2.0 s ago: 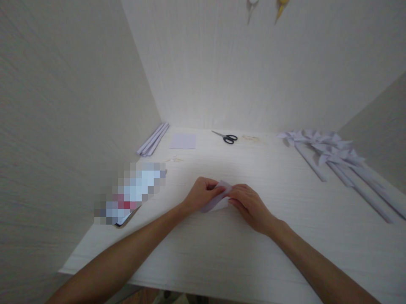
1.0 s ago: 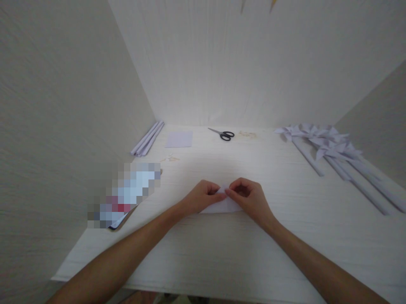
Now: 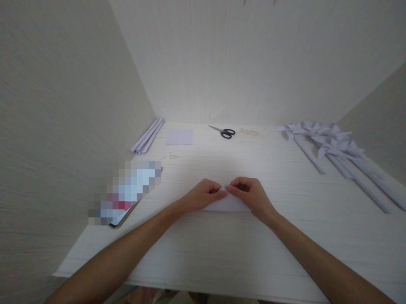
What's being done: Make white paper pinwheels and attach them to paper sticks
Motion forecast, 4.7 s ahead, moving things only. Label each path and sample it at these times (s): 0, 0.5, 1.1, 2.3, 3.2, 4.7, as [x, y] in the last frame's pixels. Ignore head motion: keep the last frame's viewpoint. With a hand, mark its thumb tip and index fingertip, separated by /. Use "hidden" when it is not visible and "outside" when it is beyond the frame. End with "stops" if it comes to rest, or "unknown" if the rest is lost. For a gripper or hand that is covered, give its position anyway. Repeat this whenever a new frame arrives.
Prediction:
folded white paper triangle: [226, 203] [227, 203] [227, 211] [228, 185] [227, 186] [223, 185]
left hand: [230, 193]/[215, 201] [229, 193]/[214, 200] [230, 198]/[214, 205] [210, 168]/[213, 171] [210, 168]/[213, 170] [208, 164]/[211, 173]
right hand: [226, 187]/[229, 191] [226, 186]/[229, 191] [225, 194]/[230, 198] [237, 176]/[240, 185] [237, 178]/[239, 186] [233, 177]/[237, 187]

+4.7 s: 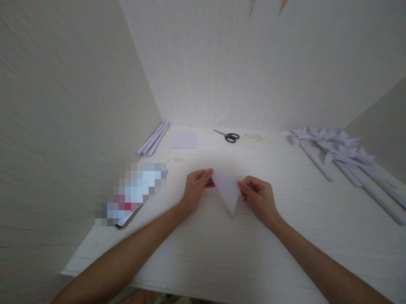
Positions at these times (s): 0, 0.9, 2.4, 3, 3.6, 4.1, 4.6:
folded white paper triangle: [228, 189] [217, 202] [231, 215] [231, 214] [239, 195] [215, 188] [214, 188]
left hand: [213, 168]/[215, 177] [216, 174]/[217, 183] [235, 194]/[229, 205] [235, 193]/[227, 205] [232, 193]/[229, 201] [207, 166]/[209, 167] [206, 165]/[210, 164]
right hand: [238, 182]/[241, 191] [228, 200]/[240, 208] [236, 182]/[244, 197] [236, 182]/[244, 196] [247, 174]/[248, 186] [232, 191]/[239, 200] [231, 194]/[239, 202]

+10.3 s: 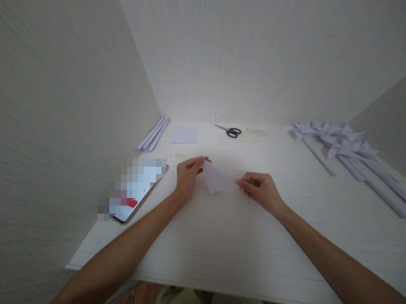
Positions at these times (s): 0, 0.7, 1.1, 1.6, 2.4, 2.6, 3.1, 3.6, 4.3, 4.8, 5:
folded white paper triangle: [218, 180] [219, 180] [219, 178] [217, 179] [220, 181] [220, 182] [220, 183] [229, 181] [241, 192] stops
left hand: [204, 157]/[209, 160] [206, 156]/[209, 161] [205, 154]/[208, 162] [208, 155]/[208, 164] [209, 158]/[219, 164] [208, 157]/[219, 166] [209, 158]/[218, 170] [212, 164]/[220, 167] [235, 184]/[230, 191] [237, 182]/[234, 189] [237, 183]/[234, 190]
right hand: [236, 182]/[240, 187] [239, 180]/[246, 187] [238, 179]/[245, 187] [238, 181]/[245, 189] [239, 179]/[246, 186] [238, 180]/[245, 188] [238, 182]/[246, 188] [247, 174]/[251, 179] [244, 172]/[249, 182] [242, 175]/[243, 182] [237, 181]/[241, 188]

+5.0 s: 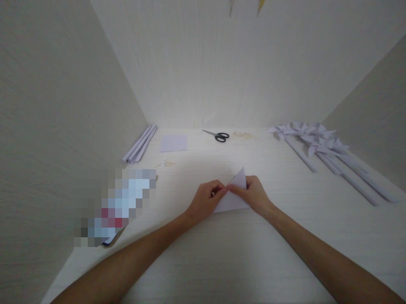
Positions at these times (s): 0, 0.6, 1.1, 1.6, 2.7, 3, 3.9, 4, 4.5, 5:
folded white paper triangle: [234, 197] [235, 200] [231, 213] [235, 202] [241, 193] [248, 186] [235, 195] [236, 196] [238, 196] [232, 205]
right hand: [227, 187]/[231, 193] [237, 174]/[235, 181] [230, 183]/[238, 194] [239, 174]/[239, 184] [246, 168]/[244, 176] [255, 163]/[254, 171] [227, 186]/[231, 192] [230, 182]/[233, 187] [251, 167]/[255, 169] [232, 180]/[239, 192]

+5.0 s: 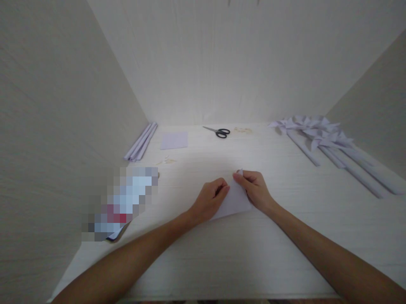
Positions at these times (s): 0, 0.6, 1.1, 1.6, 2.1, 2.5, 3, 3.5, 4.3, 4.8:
folded white paper triangle: [234, 200] [259, 168] [222, 164] [222, 177] [221, 176] [220, 173] [217, 170] [215, 149] [219, 153] [222, 156]
black-handled scissors: [218, 132] [218, 132] [218, 132] [218, 132] [218, 132] [216, 131] [237, 128] [262, 179] [248, 201] [248, 202]
left hand: [229, 186]/[225, 195] [221, 179]/[219, 189] [220, 175]/[220, 180] [224, 180]/[222, 182] [220, 177]/[226, 176] [222, 178]/[225, 179] [221, 176]/[220, 186] [223, 160]/[220, 167] [220, 165]/[217, 173] [222, 170]/[220, 174]
right hand: [234, 175]/[241, 187] [273, 150]/[277, 166] [232, 177]/[235, 178] [223, 188]/[226, 195] [224, 132]/[225, 132] [220, 133]/[221, 131] [235, 132]/[235, 140] [261, 188]/[253, 187] [252, 209]/[254, 216] [249, 209]/[254, 216]

